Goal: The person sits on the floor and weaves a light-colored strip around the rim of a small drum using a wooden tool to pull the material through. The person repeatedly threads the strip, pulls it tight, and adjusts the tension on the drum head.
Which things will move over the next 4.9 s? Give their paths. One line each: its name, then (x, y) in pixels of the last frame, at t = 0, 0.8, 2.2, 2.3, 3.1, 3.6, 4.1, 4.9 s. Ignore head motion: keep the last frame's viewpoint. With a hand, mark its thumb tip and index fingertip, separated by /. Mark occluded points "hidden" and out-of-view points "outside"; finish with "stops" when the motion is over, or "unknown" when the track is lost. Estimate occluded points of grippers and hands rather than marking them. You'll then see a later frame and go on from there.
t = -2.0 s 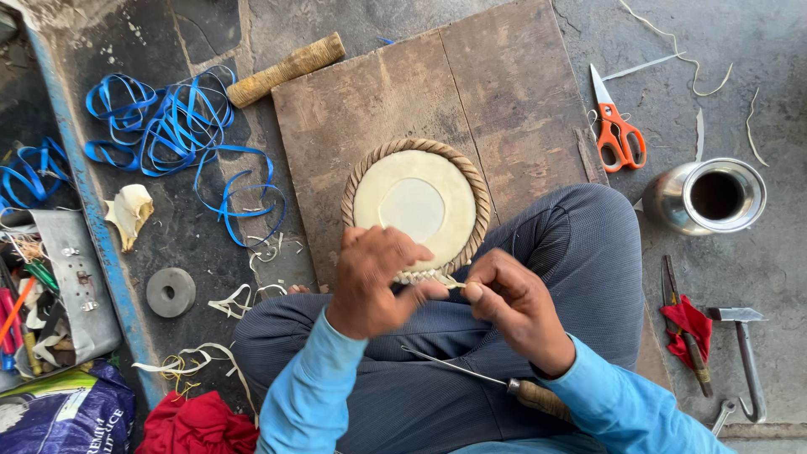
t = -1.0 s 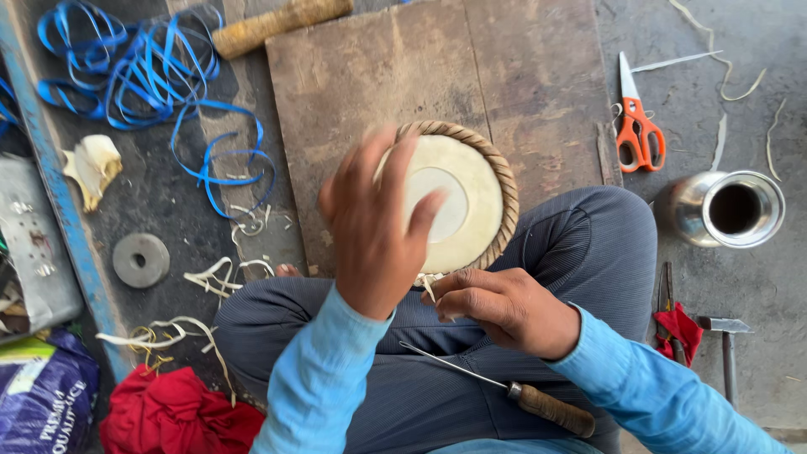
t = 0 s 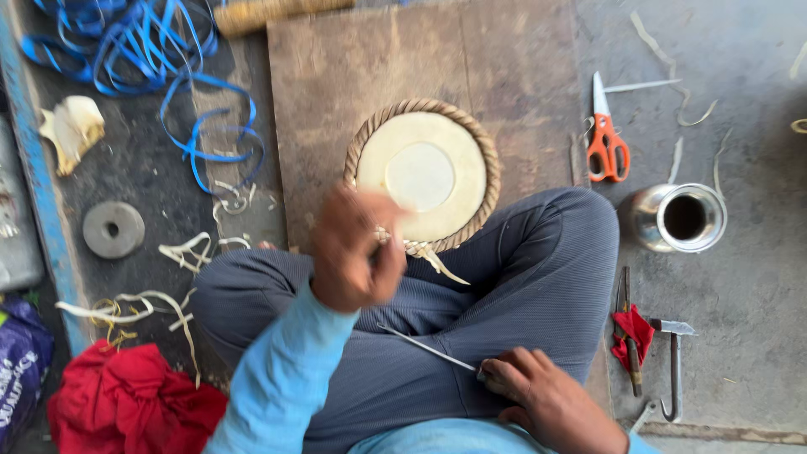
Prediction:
small drum with braided rim: (421, 177) (393, 158) (404, 128) (404, 128) (396, 128) (392, 123) (390, 122) (401, 166)
wooden-handled awl: (484, 373) (490, 157) (501, 186) (501, 186) (492, 155) (474, 146) (438, 155) (462, 237)
light-colored weaving strip: (443, 270) (403, 194) hidden hidden outside outside outside (397, 102)
left hand: (399, 227)/(409, 210) (392, 189)/(410, 197) (430, 91)/(390, 57) (429, 91)/(389, 57) (413, 77)/(379, 47) (401, 62)/(369, 44) (396, 53)/(366, 49) (429, 160)/(427, 150)
right hand: (500, 417)/(482, 362) (471, 159)/(466, 150) (502, 225)/(505, 177) (502, 225)/(505, 177) (495, 192)/(499, 146) (483, 176)/(480, 133) (446, 177)/(439, 141) (483, 210)/(476, 182)

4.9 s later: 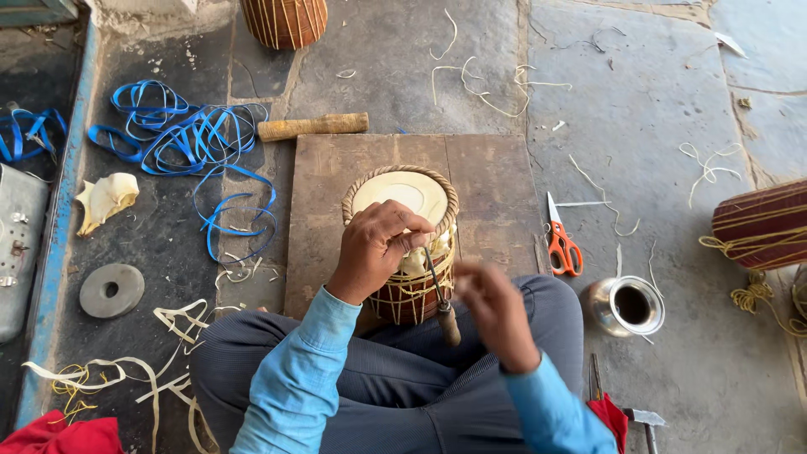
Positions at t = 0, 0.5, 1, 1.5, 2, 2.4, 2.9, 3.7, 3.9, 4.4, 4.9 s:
small drum with braided rim: (406, 240) (406, 238) (405, 239) (399, 237) (400, 234) (402, 234) (402, 234) (398, 227) (395, 225) (401, 234) (403, 224)
wooden-handled awl: (444, 306) (444, 306) (444, 306) (444, 306) (444, 306) (444, 306) (444, 306) (439, 285) (428, 270) (455, 253) (448, 241)
light-colored weaving strip: (412, 192) (425, 243) (426, 244) (418, 233) (418, 230) (422, 231) (422, 233) hidden hidden hidden (418, 238)
left hand: (429, 235)/(429, 228) (430, 243)/(427, 233) (434, 246)/(421, 239) (419, 234)/(408, 231) (419, 233)/(410, 229) (422, 234)/(413, 232) (432, 242)/(416, 233) (401, 199)/(386, 183) (392, 181)/(379, 166) (409, 229)/(397, 210) (424, 241)/(420, 232)
right hand: (461, 287)/(456, 265) (440, 250)/(440, 243) (437, 253)/(441, 244) (437, 239)/(431, 222) (438, 239)/(433, 223) (438, 241)/(434, 224) (434, 241)/(434, 230) (426, 294)/(429, 278) (422, 265)/(424, 248) (439, 253)/(448, 238) (429, 243)/(440, 242)

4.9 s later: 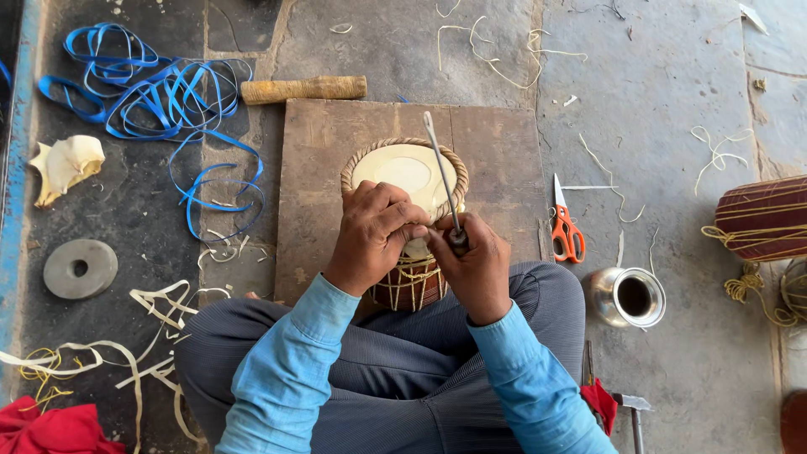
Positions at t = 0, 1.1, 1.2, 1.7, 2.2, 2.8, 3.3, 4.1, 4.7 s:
small drum with braided rim: (406, 212) (417, 222) (419, 225) (414, 216) (419, 219) (414, 218) (418, 212) (415, 217) (410, 212)
wooden-handled awl: (456, 233) (627, 296) (695, 308) (579, 217) (535, 205) (420, 163) (546, 237) (625, 319) (579, 322)
left hand: (428, 231)/(425, 222) (445, 264)/(433, 267) (444, 268)/(432, 270) (453, 298)/(429, 268) (451, 297)/(436, 275) (449, 292)/(432, 276) (450, 290)/(431, 274) (448, 292)/(439, 264) (447, 281)/(438, 258)
right hand: (432, 232)/(444, 231) (657, 330)/(701, 308) (711, 315)/(749, 282) (729, 203)/(646, 164) (649, 161)/(581, 156) (515, 68)/(503, 44) (554, 154)/(555, 106) (677, 354)/(619, 304) (615, 348)/(582, 294)

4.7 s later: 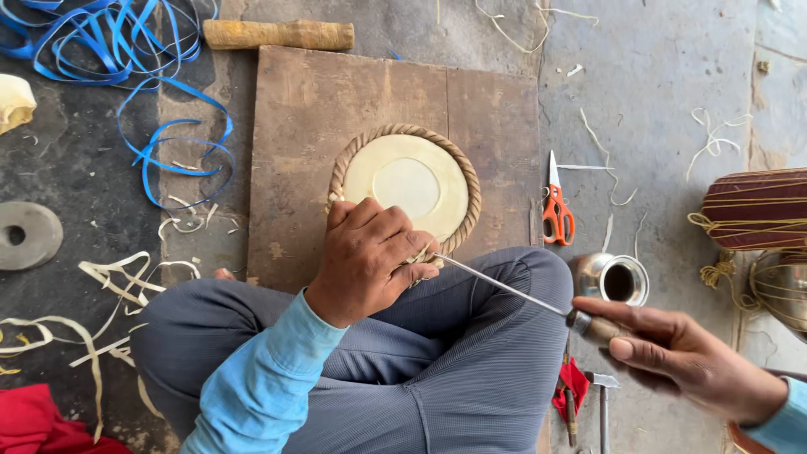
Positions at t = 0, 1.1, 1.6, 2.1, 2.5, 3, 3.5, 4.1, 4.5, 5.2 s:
small drum with braided rim: (405, 195) (376, 188) (379, 207) (412, 208) (407, 210) (408, 211) (404, 203) (404, 203) (405, 196) (379, 158)
wooden-handled awl: (577, 319) (459, 274) (411, 292) (436, 320) (436, 320) (436, 320) (436, 320) (436, 320) (436, 320) (440, 349)
left hand: (443, 274)/(434, 248) (395, 209)/(384, 183) (397, 224)/(411, 205) (441, 271)/(457, 251) (436, 263)/(440, 253) (442, 275)/(451, 257) (426, 265)/(421, 260) (441, 264)/(432, 253) (440, 265)/(438, 242) (364, 85)/(359, 66)
right hand: (612, 347)/(585, 291) (461, 323)/(454, 265) (406, 322)/(417, 278) (454, 268)/(449, 269) (460, 264)/(457, 261) (448, 277)/(453, 272) (461, 259)/(467, 257) (447, 256)/(450, 247) (453, 245)/(461, 243) (432, 367)/(435, 363)

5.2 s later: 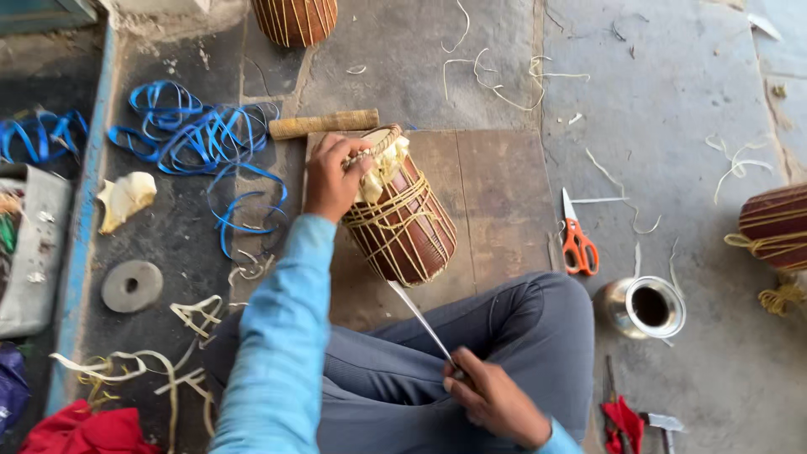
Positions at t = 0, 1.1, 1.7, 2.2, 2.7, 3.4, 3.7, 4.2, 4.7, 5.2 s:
small drum with braided rim: (393, 208) (412, 231) (420, 222) (413, 243) (396, 238) (402, 247) (395, 239) (388, 231) (386, 236) (395, 241)
wooden-handled awl: (451, 363) (475, 304) (467, 268) (585, 318) (725, 334) (696, 305) (533, 226) (432, 191) (356, 172) (402, 221)
left hand: (376, 156)/(371, 145) (438, 276)/(433, 255) (438, 270)/(422, 248) (428, 264)/(419, 255) (388, 290)/(384, 278) (396, 270)/(396, 256) (390, 277)/(393, 255) (388, 269)/(389, 252) (385, 262)/(384, 241) (384, 264)/(387, 252)
right hand: (448, 384)/(452, 382) (457, 267)/(460, 272) (445, 241)/(462, 241) (568, 330)/(575, 300) (730, 354)/(751, 337) (695, 262)/(708, 236) (630, 200)/(593, 185) (448, 201)/(430, 180) (397, 123)/(386, 139) (468, 137)/(467, 146)

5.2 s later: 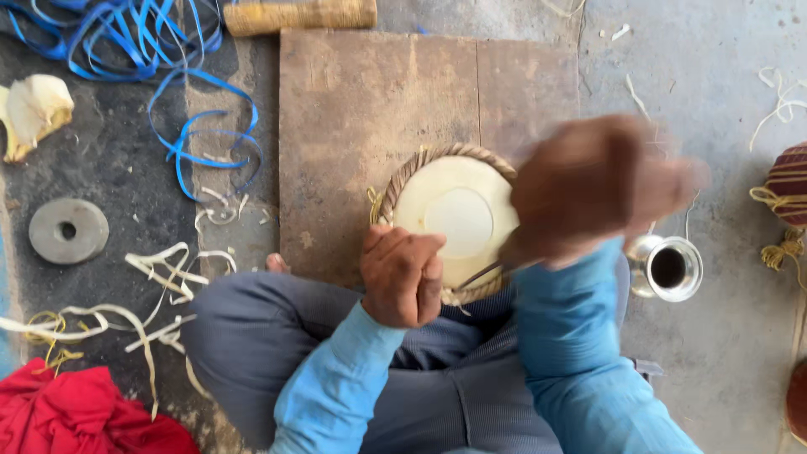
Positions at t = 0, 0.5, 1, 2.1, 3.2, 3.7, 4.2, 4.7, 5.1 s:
small drum with braided rim: (451, 222) (460, 244) stops
wooden-handled awl: (520, 250) (532, 246) (516, 273) stops
light-colored rawhide strip: (114, 318) (114, 318) (114, 318) (117, 420) (471, 410) (773, 327) (703, 277) hidden hidden
left hand: (441, 256)/(444, 238) (470, 294)/(451, 246) (208, 292)/(200, 286) outside/(89, 445) outside (445, 391)/(441, 373) (409, 364)/(402, 346) (395, 358)/(388, 344) (409, 369)/(403, 355)
right hand: (653, 125)/(634, 133) (590, 151)/(584, 157) (605, 233)/(614, 199) outside (524, 442)/(526, 417) outside (743, 274)/(749, 276) (634, 257)/(627, 252) (626, 257)/(624, 253)

